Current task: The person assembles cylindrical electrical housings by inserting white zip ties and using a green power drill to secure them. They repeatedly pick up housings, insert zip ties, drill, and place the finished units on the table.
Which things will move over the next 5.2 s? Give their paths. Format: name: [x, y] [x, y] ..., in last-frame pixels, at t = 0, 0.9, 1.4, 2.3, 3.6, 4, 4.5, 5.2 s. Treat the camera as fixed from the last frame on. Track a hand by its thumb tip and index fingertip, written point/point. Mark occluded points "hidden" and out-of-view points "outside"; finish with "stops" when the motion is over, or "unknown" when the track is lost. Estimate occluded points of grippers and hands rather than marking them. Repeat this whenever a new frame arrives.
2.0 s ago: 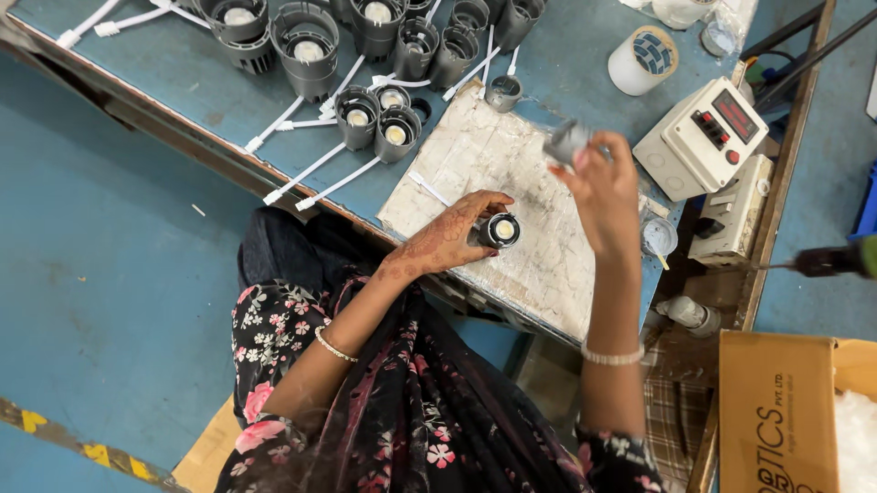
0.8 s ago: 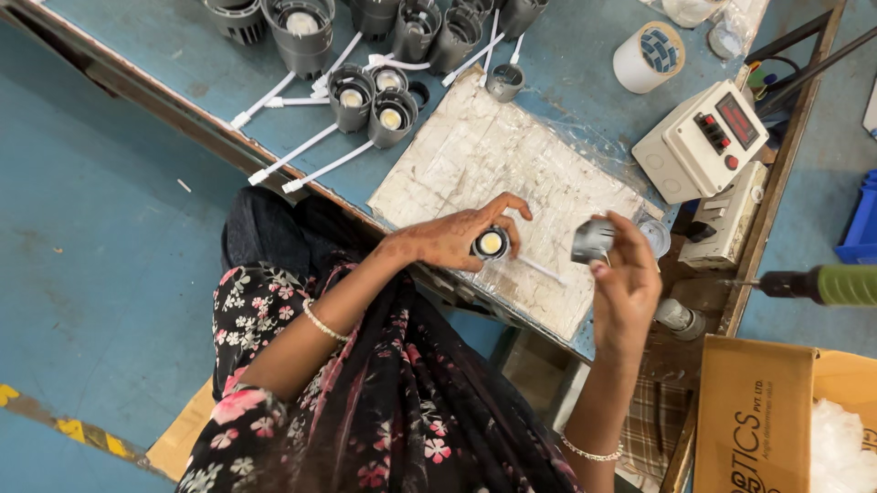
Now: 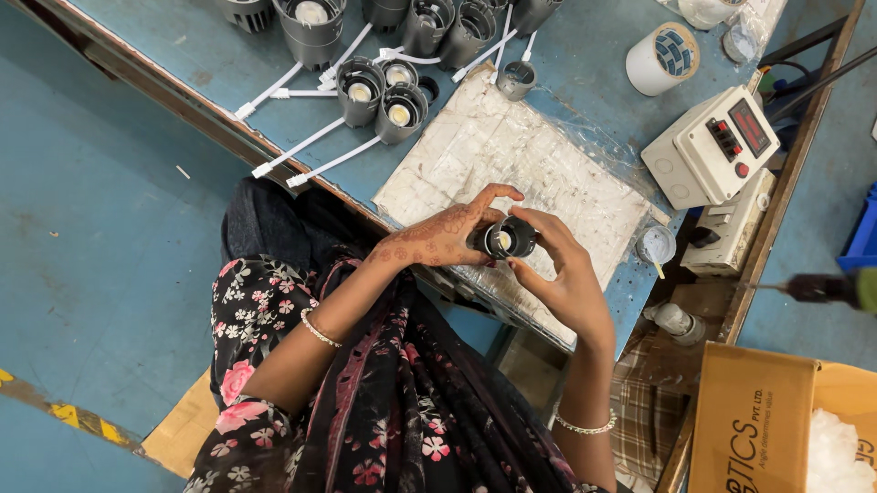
left hand: [487, 267]/[521, 196] [489, 265]/[517, 192] [495, 272]/[512, 187] [495, 274]/[512, 190] [497, 274]/[512, 195] [495, 270]/[516, 202] [498, 276]/[514, 202] [515, 274]/[500, 207]
right hand: [510, 267]/[514, 212] [494, 266]/[516, 216] [495, 268]/[510, 210] [494, 267]/[510, 216] [500, 267]/[508, 222] [497, 269]/[510, 221] [490, 271]/[507, 223] [489, 284]/[533, 215]

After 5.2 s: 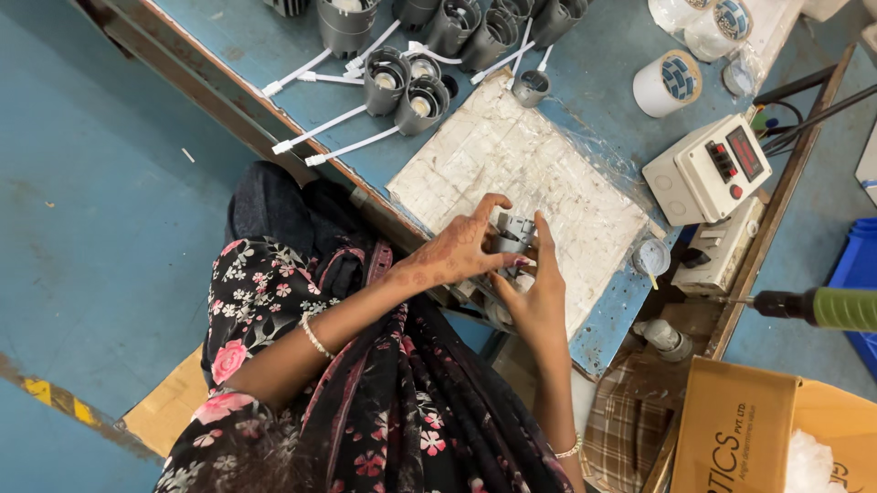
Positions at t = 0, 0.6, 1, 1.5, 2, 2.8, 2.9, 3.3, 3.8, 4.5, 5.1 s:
gray cylindrical collar: [515, 227] [505, 242] stops
left hand: [520, 267]/[508, 203] [497, 291]/[521, 219] [502, 280]/[521, 219] stops
right hand: [493, 276]/[541, 212] [490, 287]/[520, 238] [491, 273]/[520, 238] [491, 272]/[521, 238] [577, 232]/[574, 216] [592, 203]/[598, 201] [592, 201]/[596, 197] [584, 198]/[587, 185] [580, 205]/[579, 201] [512, 246]/[515, 237] [734, 276]/[753, 268]

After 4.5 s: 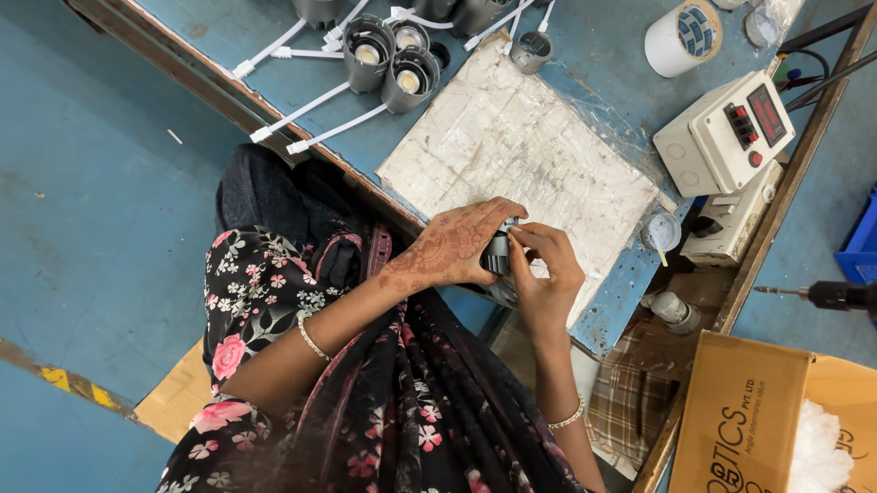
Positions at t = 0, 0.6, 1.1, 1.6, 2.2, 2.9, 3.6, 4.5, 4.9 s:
green electric drill: [847, 297] [847, 297] [753, 290] [698, 237] [693, 251] [697, 253] [714, 255] stops
left hand: [498, 274]/[520, 214] [502, 273]/[521, 214] [501, 277]/[520, 217] [497, 279]/[521, 215] [499, 277]/[522, 217] [500, 276]/[523, 217] [514, 267]/[535, 225] [517, 253]/[530, 243] [515, 271]/[524, 200]
right hand: [512, 239]/[515, 229] [755, 266]/[777, 257] outside/[826, 238] [757, 303]/[682, 211] [755, 327]/[660, 230] [786, 338]/[681, 229] [816, 341]/[703, 228] [827, 344]/[708, 230] [809, 331]/[700, 223]

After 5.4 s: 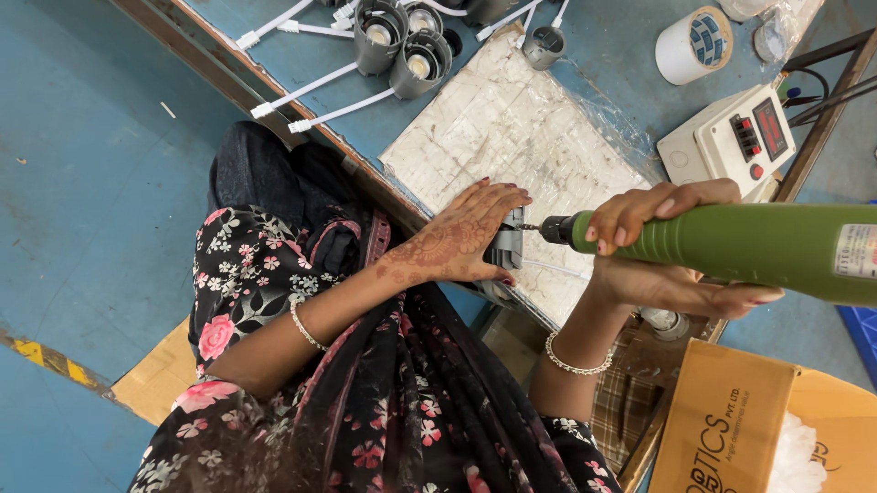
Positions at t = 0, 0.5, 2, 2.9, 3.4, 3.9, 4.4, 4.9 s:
gray LED housing with white cable: [507, 251] [505, 250] [512, 249] [526, 263] [501, 255] [498, 244] [524, 248] [519, 247]
gray cylindrical collar: [513, 219] [510, 221] [517, 218] [531, 225] [498, 216] [494, 204] [521, 211] [514, 214]
green electric drill: [729, 242] [712, 227] [876, 291] stops
left hand: [512, 285]/[526, 196] [510, 275]/[524, 202] [517, 278]/[537, 196] [517, 310]/[548, 192] [497, 283]/[503, 189] [503, 279]/[494, 175] [532, 288]/[542, 183] [523, 281]/[527, 190]
right hand: [761, 319]/[672, 220] [749, 310]/[658, 213] [491, 262]/[520, 232] [542, 261]/[499, 240] [471, 263]/[524, 228] [479, 260]/[502, 240] [545, 243]/[501, 223] [543, 239]/[491, 226]

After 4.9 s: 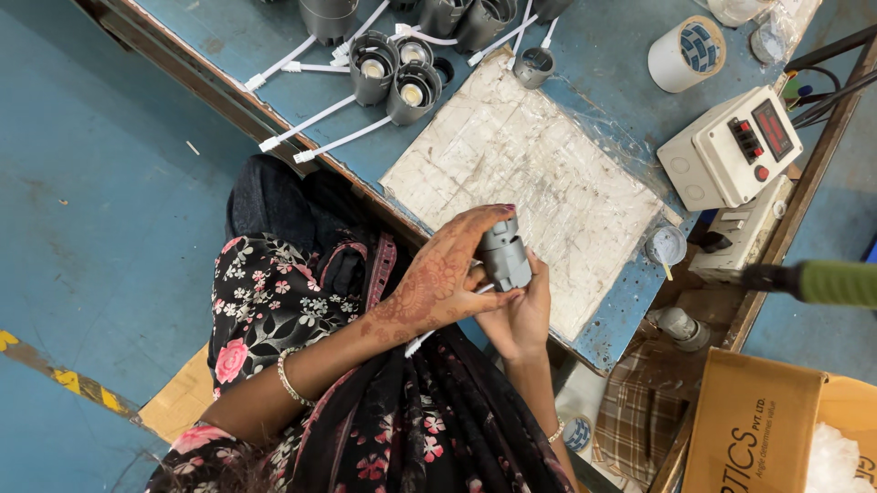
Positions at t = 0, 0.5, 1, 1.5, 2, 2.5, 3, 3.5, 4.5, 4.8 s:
gray LED housing with white cable: [508, 266] [471, 283] [473, 295] [472, 300] [474, 300] [473, 291] [515, 240] [504, 242] stops
gray cylindrical collar: [500, 234] [461, 247] [458, 258] [459, 261] [460, 264] [461, 267] [523, 214] [509, 214] stops
left hand: [512, 299]/[507, 211] [493, 250]/[508, 241] [489, 254]/[513, 251] [490, 265]/[516, 264] [487, 263]/[512, 264] [492, 249]/[511, 252] [503, 272]/[535, 185] [507, 273]/[525, 198] stops
right hand: [534, 256]/[482, 246] [464, 303]/[450, 282] [449, 306]/[454, 289] [449, 311]/[459, 296] [449, 311]/[460, 295] [448, 302]/[458, 288] [503, 232]/[521, 236] [587, 194]/[590, 183] [518, 224]/[525, 217] [520, 231]/[522, 219]

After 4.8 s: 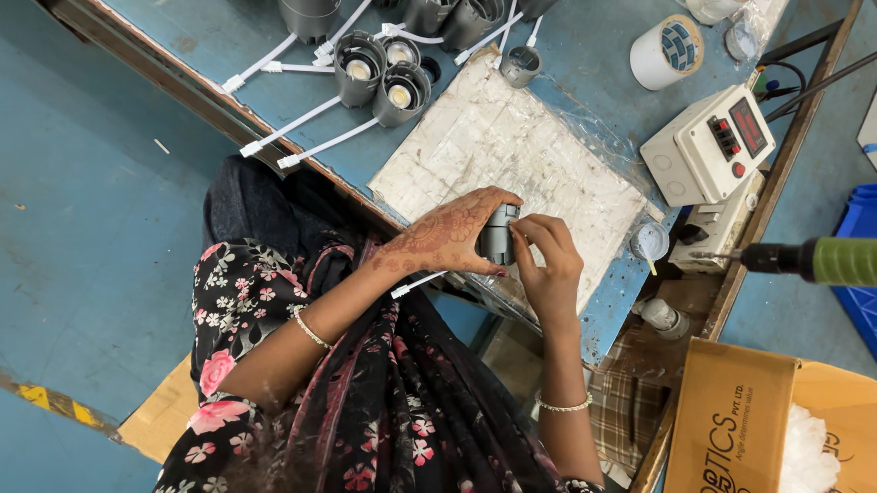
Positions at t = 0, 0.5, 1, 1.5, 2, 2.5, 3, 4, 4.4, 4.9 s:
gray LED housing with white cable: [497, 245] [499, 245] [499, 249] [497, 251] [498, 250] [500, 249] [501, 246] [499, 243] [488, 234] [474, 221]
gray cylindrical collar: [503, 216] [503, 216] [503, 221] [502, 222] [502, 222] [504, 221] [504, 217] [502, 214] [491, 204] [476, 190]
green electric drill: [829, 260] [829, 260] [793, 302] [691, 263] [689, 233] [692, 227] [671, 216] [767, 279] [799, 330] [854, 339]
left hand: [503, 277]/[517, 200] [502, 274]/[518, 202] [502, 279]/[518, 207] [501, 279]/[516, 206] [500, 277]/[516, 205] [502, 276]/[517, 204] [506, 269]/[516, 201] [503, 273]/[513, 194] [496, 267]/[520, 180] [489, 251]/[474, 172]
right hand: [514, 232]/[517, 221] [730, 299]/[749, 296] outside/[870, 261] [791, 290]/[731, 201] [754, 273]/[698, 186] [746, 268]/[694, 178] [709, 271]/[678, 187] outside/[821, 207] outside/[796, 269] [874, 348]/[780, 268]

